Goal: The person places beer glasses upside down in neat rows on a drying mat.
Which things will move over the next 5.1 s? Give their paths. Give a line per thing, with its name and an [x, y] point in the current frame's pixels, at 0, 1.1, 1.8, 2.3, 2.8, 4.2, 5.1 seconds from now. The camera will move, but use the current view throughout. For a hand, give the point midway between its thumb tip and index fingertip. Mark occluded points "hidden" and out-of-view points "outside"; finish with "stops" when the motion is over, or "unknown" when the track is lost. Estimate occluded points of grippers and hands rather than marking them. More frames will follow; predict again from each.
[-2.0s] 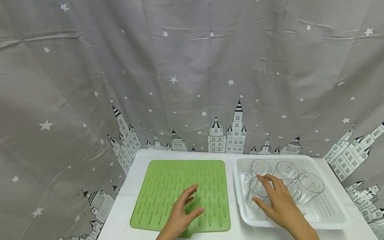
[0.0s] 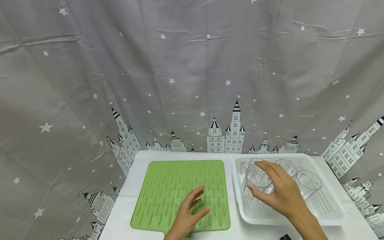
clear glass beer mug: [254, 183] [217, 192] [213, 192] [212, 194] [204, 197] [203, 205] [201, 205]
left hand: [200, 196] [208, 196] [203, 196] [195, 195] [192, 192] [197, 196] [196, 196]
right hand: [245, 174] [206, 185] [210, 182] [218, 183] [213, 194] [244, 181] [265, 180]

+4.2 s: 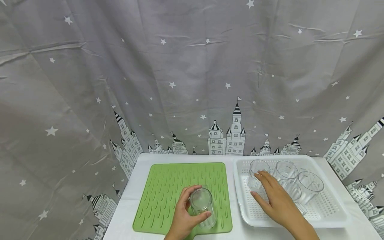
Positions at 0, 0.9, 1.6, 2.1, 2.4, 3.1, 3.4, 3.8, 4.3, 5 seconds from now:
clear glass beer mug: [204, 207] [202, 207] [184, 194] [173, 184] [167, 179] [159, 169] [156, 168] [155, 167] stops
left hand: [198, 198] [197, 197] [179, 185] [167, 176] [161, 171] [151, 162] [148, 161] stops
right hand: [246, 183] [267, 182] stops

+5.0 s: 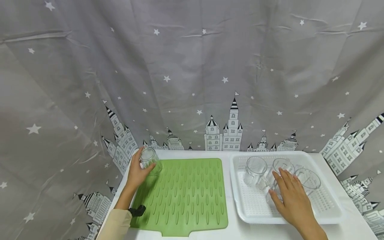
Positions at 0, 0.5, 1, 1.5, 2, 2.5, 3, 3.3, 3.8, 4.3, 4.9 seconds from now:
clear glass beer mug: [280, 193] [280, 193] [280, 193] [280, 193] [280, 193] [280, 193] [280, 193] [279, 193] [280, 191] [288, 178] [289, 173]
left hand: [142, 155] [137, 166] [142, 183] [149, 193] stops

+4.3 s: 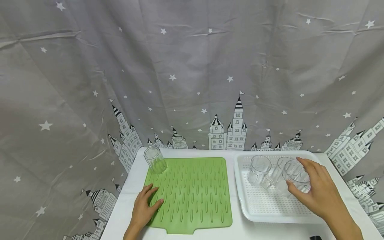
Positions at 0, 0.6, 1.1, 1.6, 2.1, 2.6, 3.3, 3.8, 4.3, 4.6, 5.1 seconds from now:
clear glass beer mug: [293, 177] [295, 171] [294, 172] [283, 172] [265, 170] [249, 168] [223, 171] [205, 176] [196, 178] stops
right hand: [285, 170] [287, 164] [285, 165] [274, 164] [255, 162] [240, 159] [212, 163] [194, 170] [184, 172] stops

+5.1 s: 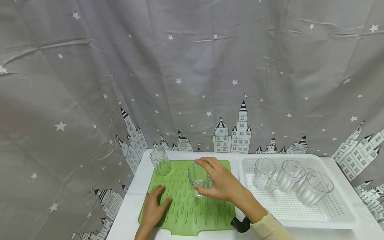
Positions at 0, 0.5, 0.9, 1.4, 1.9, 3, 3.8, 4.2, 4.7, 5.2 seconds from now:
clear glass beer mug: [200, 179] [200, 180] [201, 182] [200, 183] [201, 183] [205, 185] [202, 189] [198, 190] stops
left hand: [161, 191] [185, 190] [194, 188] [194, 188] [195, 189] [190, 189] [190, 186] stops
right hand: [187, 174] [189, 174] [190, 176] [189, 177] [189, 177] [204, 173] [208, 176] [209, 177] [211, 177] [220, 176]

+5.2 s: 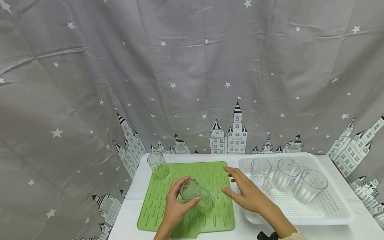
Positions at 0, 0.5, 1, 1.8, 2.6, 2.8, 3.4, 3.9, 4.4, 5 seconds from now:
clear glass beer mug: [196, 194] [196, 195] [193, 195] [192, 195] [184, 179] [185, 174] [188, 164] stops
left hand: [187, 187] [188, 187] [185, 187] [184, 186] [176, 170] [178, 166] [182, 155] stops
right hand: [216, 177] [258, 167] [290, 169] [296, 173] stops

